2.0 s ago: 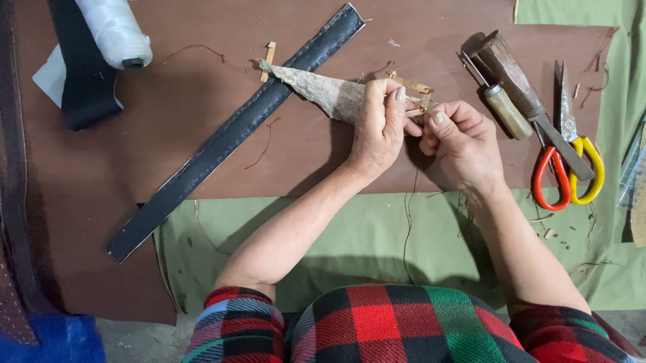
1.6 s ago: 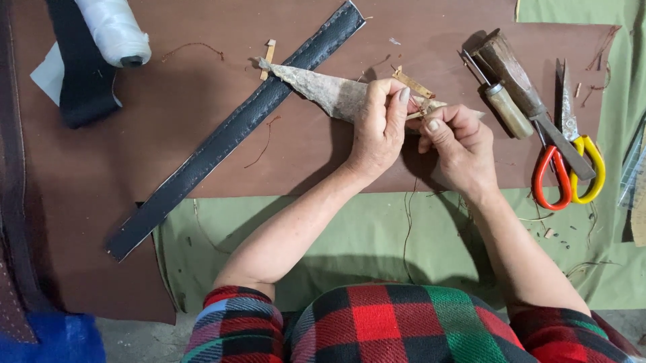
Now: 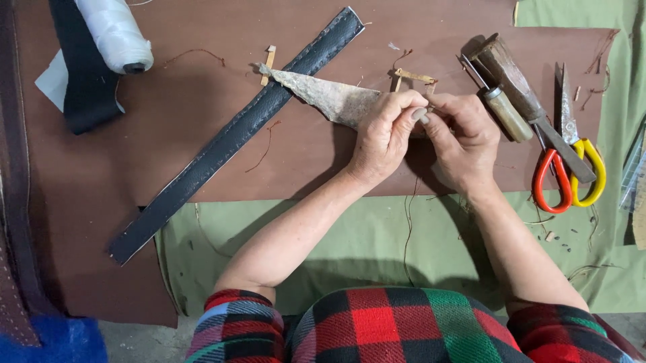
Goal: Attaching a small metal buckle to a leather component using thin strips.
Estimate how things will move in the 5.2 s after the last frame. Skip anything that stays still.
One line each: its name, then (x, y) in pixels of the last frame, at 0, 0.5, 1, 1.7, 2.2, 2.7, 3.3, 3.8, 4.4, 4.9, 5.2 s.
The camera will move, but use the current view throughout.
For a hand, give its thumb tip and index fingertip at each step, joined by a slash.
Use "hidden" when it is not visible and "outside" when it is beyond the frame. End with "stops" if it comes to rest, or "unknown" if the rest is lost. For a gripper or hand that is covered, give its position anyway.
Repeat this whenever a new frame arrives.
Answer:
left hand: (420, 107)/(424, 99) (422, 105)/(425, 86) (423, 109)/(430, 100) (422, 110)/(429, 97) (419, 109)/(426, 100) stops
right hand: (422, 113)/(436, 98) (452, 97)/(447, 96) (445, 104)/(444, 103) (446, 100)/(448, 97) (441, 102)/(446, 98) (441, 100)/(446, 96) (443, 102)/(447, 99) (431, 111)/(438, 107) (425, 115)/(429, 112) (437, 113)/(435, 115) (435, 110)/(435, 115)

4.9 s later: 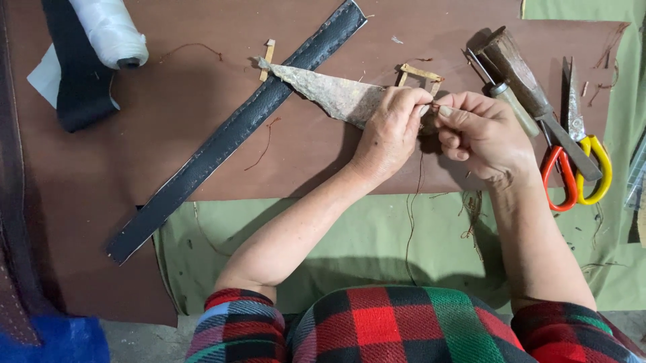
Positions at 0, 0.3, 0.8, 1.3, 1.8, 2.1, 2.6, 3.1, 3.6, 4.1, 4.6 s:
pale mottled triangular hide piece: (352, 101) (353, 102) (352, 101) (351, 101) (350, 100) (350, 100) (347, 99) (344, 96) (342, 95) (337, 92) (357, 100)
small buckle-like frame of tan strips: (418, 86) (419, 86) (416, 87) (421, 91) (422, 92) (421, 94) (416, 100) (415, 100) (413, 102) (410, 102) (407, 103)
left hand: (419, 106)/(428, 98) (422, 109)/(430, 101) (417, 107)/(420, 101) (414, 105)/(418, 81) (410, 95)/(416, 88) (413, 94)/(419, 89) (405, 90)/(412, 85) (410, 95)/(410, 86) (403, 88)/(402, 82) (392, 84)/(391, 79) (382, 72)/(384, 72)
right hand: (441, 109)/(439, 111) (439, 106)/(439, 112) (429, 109)/(433, 113) (431, 106)/(434, 111) (434, 107)/(437, 108) (433, 108)/(438, 105) (435, 111)/(439, 103) (433, 128)/(435, 122) (430, 132)/(428, 128) (427, 131)/(425, 130) (426, 136)/(426, 134)

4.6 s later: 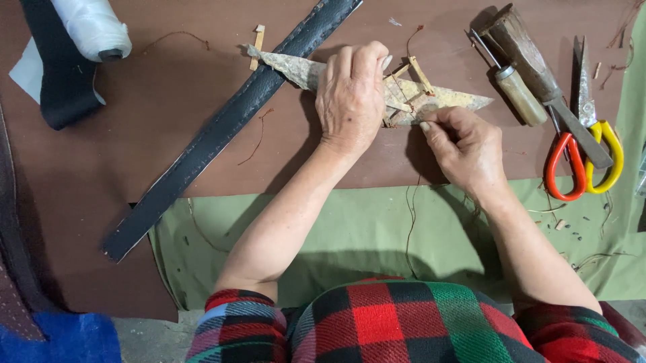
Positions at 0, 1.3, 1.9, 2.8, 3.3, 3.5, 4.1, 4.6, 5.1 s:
pale mottled triangular hide piece: (353, 89) (356, 88) (336, 82) (336, 78) (333, 77) (334, 75) (342, 77) stops
thin brown cord: (415, 188) (419, 182) (418, 179) (417, 177) (421, 181) (422, 180) stops
left hand: (379, 58)/(381, 58) (394, 54)/(401, 57) (405, 55)/(411, 58) (410, 57)/(417, 62) (408, 72)/(421, 61) (389, 101)/(400, 77) (396, 101)/(397, 98) (398, 99)/(394, 104) (399, 87)/(402, 88)
right hand: (428, 126)/(427, 123) (445, 109)/(446, 121) (458, 93)/(466, 104) (442, 103)/(445, 125) (416, 100)/(419, 108) (425, 93)/(418, 102) (421, 91)/(417, 103) (421, 92)/(416, 104) (417, 98)/(416, 106)

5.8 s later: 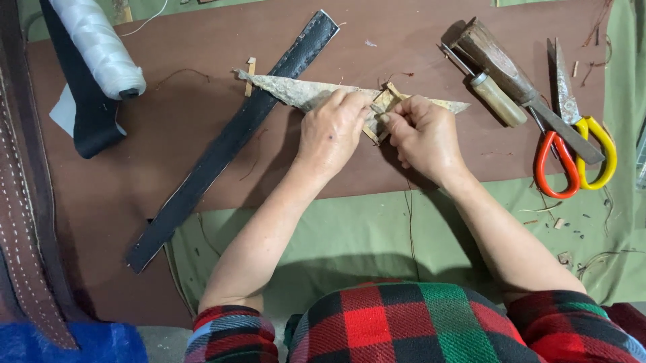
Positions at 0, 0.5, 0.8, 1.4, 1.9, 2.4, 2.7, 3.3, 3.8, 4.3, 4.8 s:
small buckle-like frame of tan strips: (382, 109) (380, 110) (380, 109) (389, 108) (390, 108) (390, 108) (391, 109) (390, 108) (391, 109) (396, 105) (396, 104)
left hand: (364, 113)/(367, 107) (363, 112)/(373, 102) (366, 113)/(377, 101) (379, 108)/(372, 104) (385, 108)/(368, 107) (385, 110)/(365, 109) (383, 109)/(366, 108) (384, 109)/(366, 106) (381, 109)/(371, 104) (392, 123)/(390, 122) (388, 115)/(392, 108)
right hand: (387, 117)/(389, 121) (389, 114)/(392, 117) (395, 110)/(395, 115) (411, 115)/(401, 122) (410, 120)/(402, 129) (413, 131)/(410, 145) (421, 124)/(412, 132) (411, 114)/(408, 131) (414, 117)/(405, 124) (426, 106)/(419, 110) (417, 110)/(411, 106)

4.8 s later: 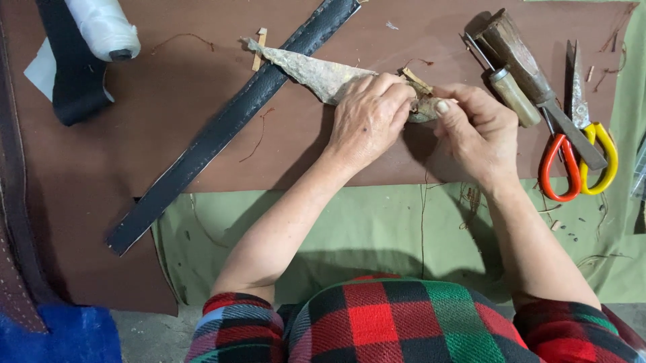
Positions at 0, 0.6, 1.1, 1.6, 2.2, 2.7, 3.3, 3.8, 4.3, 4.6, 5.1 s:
small buckle-like frame of tan strips: (416, 93) (416, 93) (411, 96) (412, 96) (411, 101) (408, 105) (413, 96) stops
thin brown cord: (426, 185) (433, 188) (430, 186) (444, 176) (445, 174) (444, 176) (444, 187) (443, 187) (442, 192) (440, 201) (440, 209)
left hand: (407, 103)/(412, 97) (407, 98)/(409, 94) (396, 93)/(406, 87) (396, 97)/(401, 89) (393, 96)/(397, 91) (412, 97)/(399, 100) (413, 98)/(410, 98) (412, 96)/(406, 98) stops
right hand: (439, 100)/(433, 96) (427, 126)/(432, 111) (421, 107)/(423, 95) (428, 78)/(427, 65) (398, 59)/(404, 65) (388, 69)/(395, 77) (429, 114)/(424, 105) (431, 114)/(426, 107) (434, 115)/(426, 108) (437, 125)/(434, 115) (429, 130)/(419, 121)

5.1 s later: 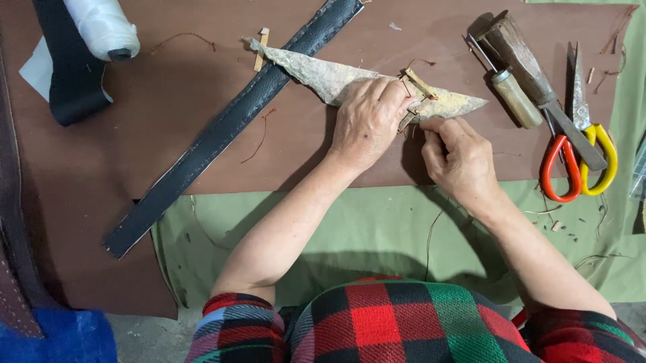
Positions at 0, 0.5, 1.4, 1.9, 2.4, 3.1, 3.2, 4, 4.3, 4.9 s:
small buckle-like frame of tan strips: (414, 97) (413, 97) (413, 94) (411, 95) (411, 104) hidden hidden (401, 114) (400, 105) (413, 99)
thin brown cord: (441, 211) (439, 213) (442, 210) (451, 190) (451, 191) (446, 200) (446, 201) (438, 189) (438, 190) (439, 184)
left hand: (411, 99)/(403, 98) (411, 98)/(405, 95) (409, 95)/(405, 93) (408, 90)/(405, 88) (410, 77)/(415, 82) (415, 81)/(411, 91) (415, 74)/(416, 81) (420, 85)/(421, 85) (395, 82)/(407, 62) (401, 98)/(407, 78)
right hand: (430, 132)/(420, 123) (414, 134)/(419, 129) (420, 140)/(425, 142) (425, 98)/(423, 116) (427, 92)/(423, 110) (420, 107)/(421, 126) (422, 107)/(418, 129) (404, 106)/(411, 107) (416, 102)/(416, 110) (427, 107)/(430, 96)

